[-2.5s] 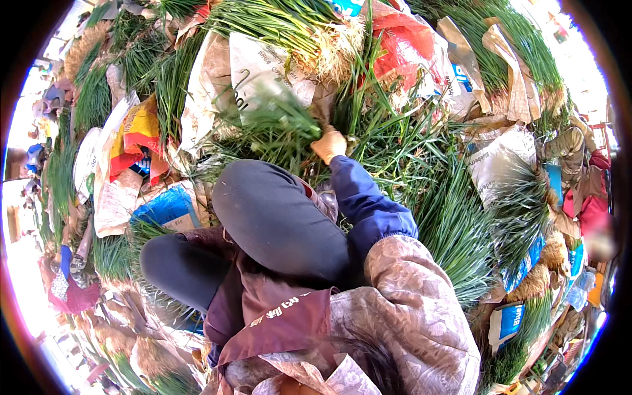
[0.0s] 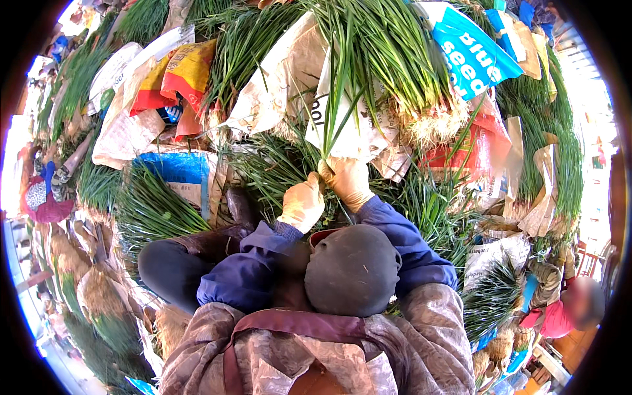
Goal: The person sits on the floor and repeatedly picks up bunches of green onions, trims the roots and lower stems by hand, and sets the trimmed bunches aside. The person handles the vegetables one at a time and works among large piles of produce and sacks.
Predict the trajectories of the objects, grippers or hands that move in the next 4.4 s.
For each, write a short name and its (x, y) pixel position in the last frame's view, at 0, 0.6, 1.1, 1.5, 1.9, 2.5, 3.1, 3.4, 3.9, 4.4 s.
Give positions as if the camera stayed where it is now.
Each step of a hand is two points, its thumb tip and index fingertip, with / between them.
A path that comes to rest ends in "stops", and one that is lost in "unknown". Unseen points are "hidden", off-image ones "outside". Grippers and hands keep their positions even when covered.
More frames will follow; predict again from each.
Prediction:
bunch of green onions: (334, 114) (301, 115) (323, 118) (317, 130) (334, 137) (327, 120) (302, 98) (300, 102) (307, 96) (306, 113)
left hand: (320, 186)/(316, 182) (309, 163)/(318, 167) (327, 157)/(335, 167) (324, 168)/(332, 179) (331, 178)/(335, 191) (314, 166)/(314, 187) (305, 142)/(320, 145) (308, 144)/(322, 147) (308, 142)/(321, 145) (321, 165)/(325, 168)
right hand: (324, 158)/(334, 163) (375, 138)/(385, 135) (363, 148)/(352, 151) (344, 153)/(337, 151) (324, 155)/(317, 159) (330, 201)/(337, 198) (380, 112)/(381, 105) (376, 112)/(374, 109) (377, 101)/(376, 97) (319, 146)/(326, 148)

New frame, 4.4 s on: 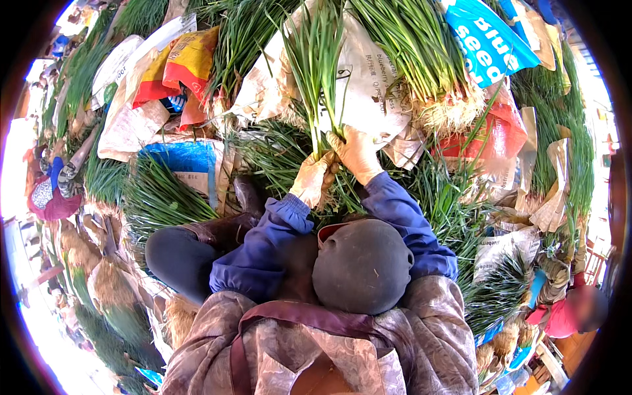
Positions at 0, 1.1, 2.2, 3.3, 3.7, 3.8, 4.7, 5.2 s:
bunch of green onions: (316, 99) (315, 95) (307, 76) (332, 96) (322, 97) (304, 86) (318, 96) (324, 107)
left hand: (331, 152)/(336, 155) (321, 140)/(321, 147) (313, 120)/(326, 126) (348, 155)/(349, 161) (327, 147)/(333, 164) (314, 133)/(317, 149) (339, 145)/(348, 145) (337, 173)/(341, 174)
right hand: (330, 133)/(337, 135) (499, 288)/(495, 276) (448, 95)/(460, 98) (347, 144)/(353, 145) (375, 155)/(383, 161) (374, 196)/(384, 196) (385, 128)/(381, 129) (355, 153)/(361, 158)

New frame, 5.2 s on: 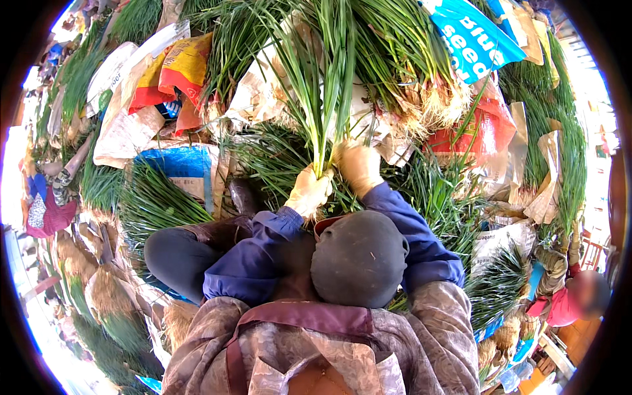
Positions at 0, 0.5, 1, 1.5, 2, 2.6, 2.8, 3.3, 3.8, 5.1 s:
bunch of green onions: (318, 109) (303, 105) (301, 108) (299, 104) (281, 101) (302, 113) (302, 116) (283, 97) (302, 110) (304, 125)
left hand: (332, 172)/(336, 173) (318, 157)/(325, 160) (318, 149)/(327, 160) (316, 152)/(325, 164) (293, 139)/(301, 143) (327, 148)/(338, 155) (322, 162)/(329, 172) (304, 135)/(311, 135) (328, 150)/(324, 147) (323, 173)/(323, 182)
right hand: (349, 152)/(354, 157) (346, 146)/(351, 145) (348, 140)/(355, 126) (335, 157)/(327, 160) (371, 166)/(369, 162) (355, 167)/(359, 169) (347, 160)/(342, 158) (340, 191)/(345, 188) (329, 169)/(333, 164) (339, 156)/(334, 152)

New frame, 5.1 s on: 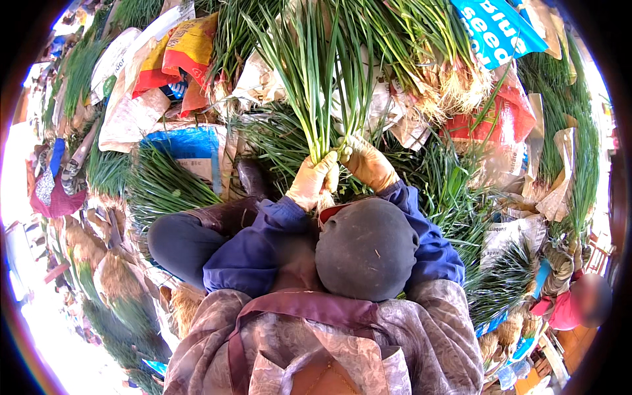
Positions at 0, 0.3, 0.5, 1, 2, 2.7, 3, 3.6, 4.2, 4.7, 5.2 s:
bunch of green onions: (313, 104) (320, 111) (305, 83) (301, 79) (286, 80) (299, 78) (315, 80) (336, 57) (298, 83) (277, 99) (298, 87)
green onion stalk: hidden hidden hidden hidden hidden (362, 66) (357, 75) (423, 296) hidden hidden hidden
left hand: (333, 154)/(333, 164) (338, 160)/(344, 165) (326, 135)/(327, 142) (320, 128)/(322, 132) (306, 122)/(308, 127) (324, 117)/(325, 121) (345, 108)/(347, 109) (357, 101)/(353, 103) (324, 124)/(326, 118) (299, 141)/(305, 139) (323, 129)/(323, 128)
right hand: (350, 136)/(344, 132) (372, 126)/(371, 126) (344, 158)/(355, 158) (402, 71)/(406, 66) (418, 65)/(414, 62) (377, 108)/(381, 102) (385, 121)/(377, 117) (426, 317)/(430, 318) (383, 127)/(390, 100) (386, 99)/(385, 106) (350, 112)/(354, 110)

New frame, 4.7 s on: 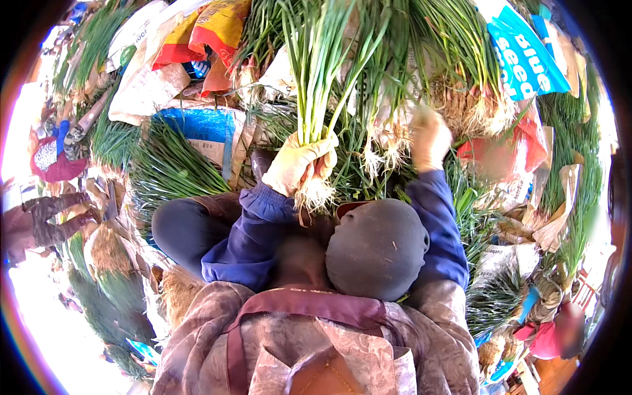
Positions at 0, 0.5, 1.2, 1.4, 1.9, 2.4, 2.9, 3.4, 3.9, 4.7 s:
bunch of green onions: (316, 94) (334, 85) (313, 83) (311, 85) (334, 96) (339, 79) (337, 87) (319, 68) (353, 85) (337, 93)
left hand: (331, 140)/(337, 139) (352, 131)/(352, 130) (332, 126)/(334, 130) (333, 127)/(337, 127) (350, 150)/(352, 139) (351, 126)/(351, 127) (356, 133)/(360, 138) (329, 108)/(334, 112) (373, 131)/(374, 131) (354, 140)/(359, 137)
right hand: (417, 113)/(414, 120) (378, 119)/(381, 118) (369, 126)/(381, 126) (361, 133)/(365, 135) (359, 131)/(360, 128) (381, 139)/(392, 135) (402, 137)/(407, 129) (382, 142)/(380, 140) (382, 146)/(385, 141) (405, 122)/(424, 118)

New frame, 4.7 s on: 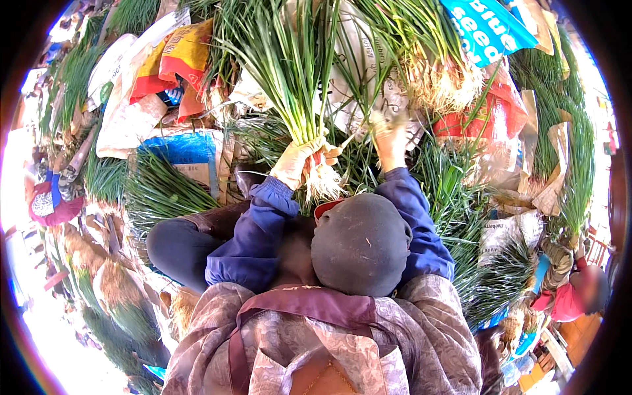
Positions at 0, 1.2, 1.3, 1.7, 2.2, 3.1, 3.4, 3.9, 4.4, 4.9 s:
bunch of green onions: (298, 97) (308, 59) (315, 53) (311, 47) (295, 50) (317, 81) (328, 82) (305, 87) (320, 94) (316, 92)
small handful of green onions: hidden (413, 29) (422, 19) (427, 16) (434, 21) (382, 65) (356, 78) (348, 80) (352, 89) (354, 88)
left hand: (322, 139)/(327, 136) (332, 108)/(332, 108) (332, 99)/(330, 100) (308, 103)/(312, 104) (294, 94)/(311, 91) (347, 121)/(358, 122) (353, 123)/(360, 130) (328, 132)/(335, 141) (323, 137)/(336, 147) (340, 139)/(347, 149)
right hand: (375, 112)/(395, 105) (435, 63)/(443, 66) (431, 59)/(437, 63) (435, 51)/(434, 57) (432, 59)/(418, 61) (371, 116)/(380, 120) (369, 146)/(375, 146) (365, 100)/(362, 96) (409, 114)/(405, 116) (360, 125)/(371, 127)

